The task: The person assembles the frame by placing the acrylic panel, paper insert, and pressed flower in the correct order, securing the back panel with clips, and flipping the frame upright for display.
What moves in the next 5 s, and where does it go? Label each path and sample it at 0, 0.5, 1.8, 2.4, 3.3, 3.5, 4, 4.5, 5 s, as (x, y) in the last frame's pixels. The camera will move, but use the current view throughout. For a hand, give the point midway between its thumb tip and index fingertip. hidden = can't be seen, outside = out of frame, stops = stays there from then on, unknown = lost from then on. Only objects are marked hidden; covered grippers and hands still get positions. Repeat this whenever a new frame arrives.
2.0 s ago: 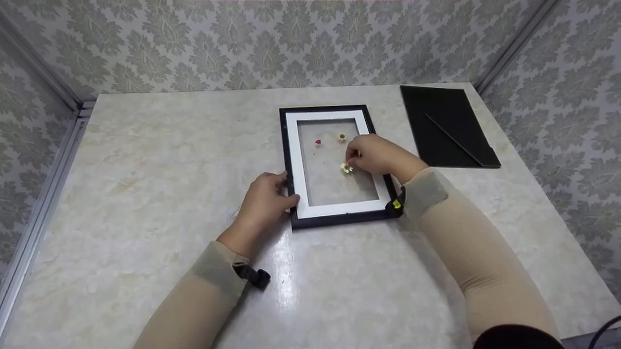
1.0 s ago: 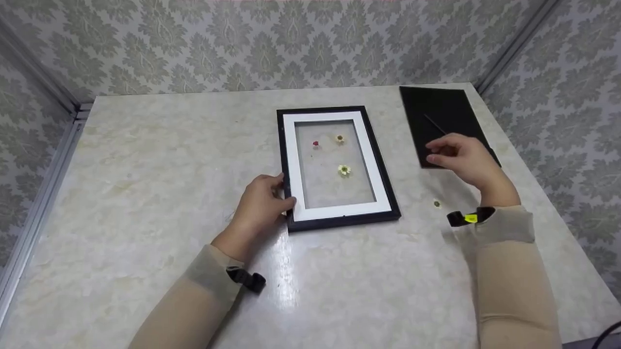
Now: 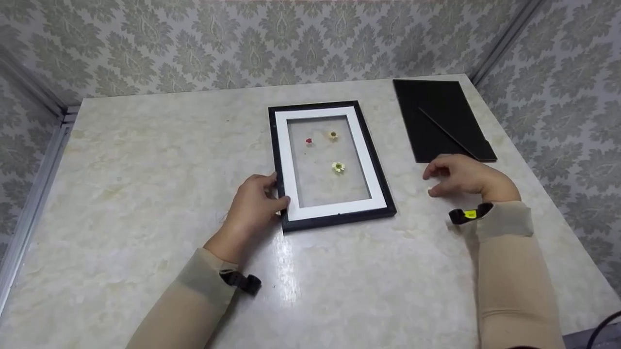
small white pressed daisy: (429, 189) (424, 181) (374, 160) (324, 161) (315, 176) stops
right hand: (420, 185) (417, 181) (370, 159) (319, 161) (308, 171) (308, 169) (337, 153) (392, 133) (447, 123)

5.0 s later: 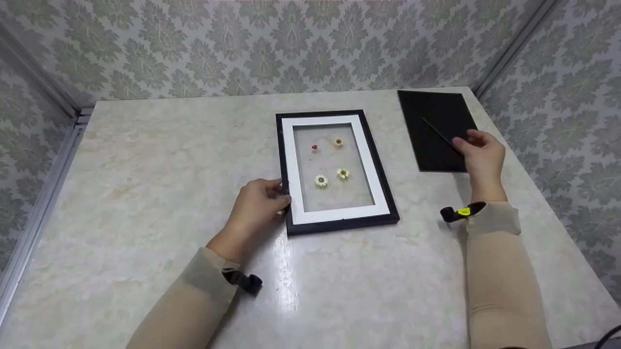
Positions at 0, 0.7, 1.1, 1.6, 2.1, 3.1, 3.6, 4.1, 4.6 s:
black back panel with stand: (444, 130) (440, 130) (440, 132) (435, 132) (428, 125) (364, 133) (347, 149) (341, 156) (337, 160)
right hand: (450, 133) (470, 150) (469, 151) (469, 150) (462, 144) (406, 152) (388, 161) (382, 167) (378, 171)

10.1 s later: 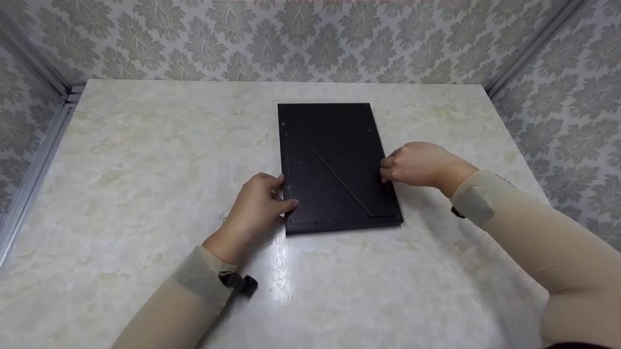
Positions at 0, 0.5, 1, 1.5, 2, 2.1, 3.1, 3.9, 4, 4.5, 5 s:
left hand: (286, 189) (285, 189) (287, 189) (287, 191) (287, 190) (287, 190) (287, 188) (288, 185) (289, 184) (282, 174) (280, 171)
right hand: (382, 174) (380, 172) (376, 137) (366, 141) (365, 142) (364, 142) (371, 155) (379, 171) stops

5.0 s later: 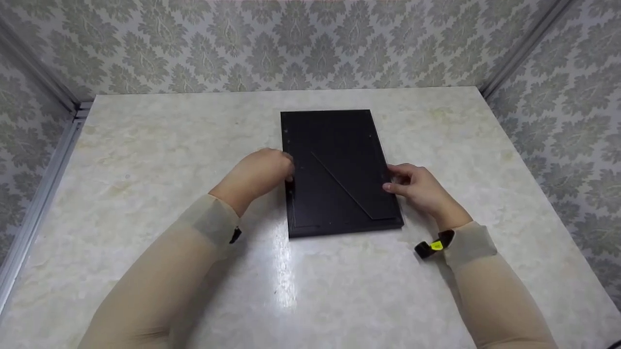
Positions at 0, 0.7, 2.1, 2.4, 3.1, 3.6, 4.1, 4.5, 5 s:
left hand: (282, 177) (279, 176) (291, 171) (289, 172) (285, 144) (282, 146) (287, 152) (288, 149) (289, 167)

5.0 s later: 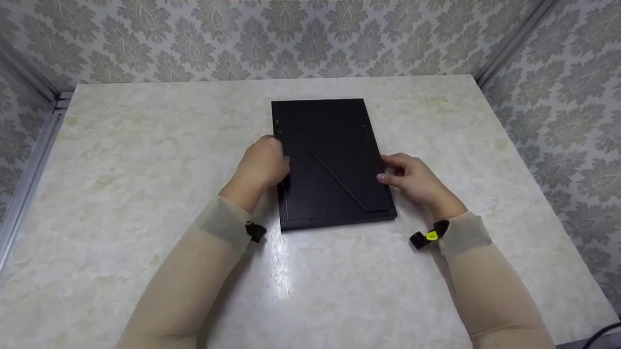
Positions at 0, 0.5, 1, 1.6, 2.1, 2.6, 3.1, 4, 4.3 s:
left hand: (280, 159) (281, 186) stops
right hand: (372, 164) (338, 204) (335, 210) (337, 215) (336, 215) (339, 214) (335, 206) (333, 163) (334, 162)

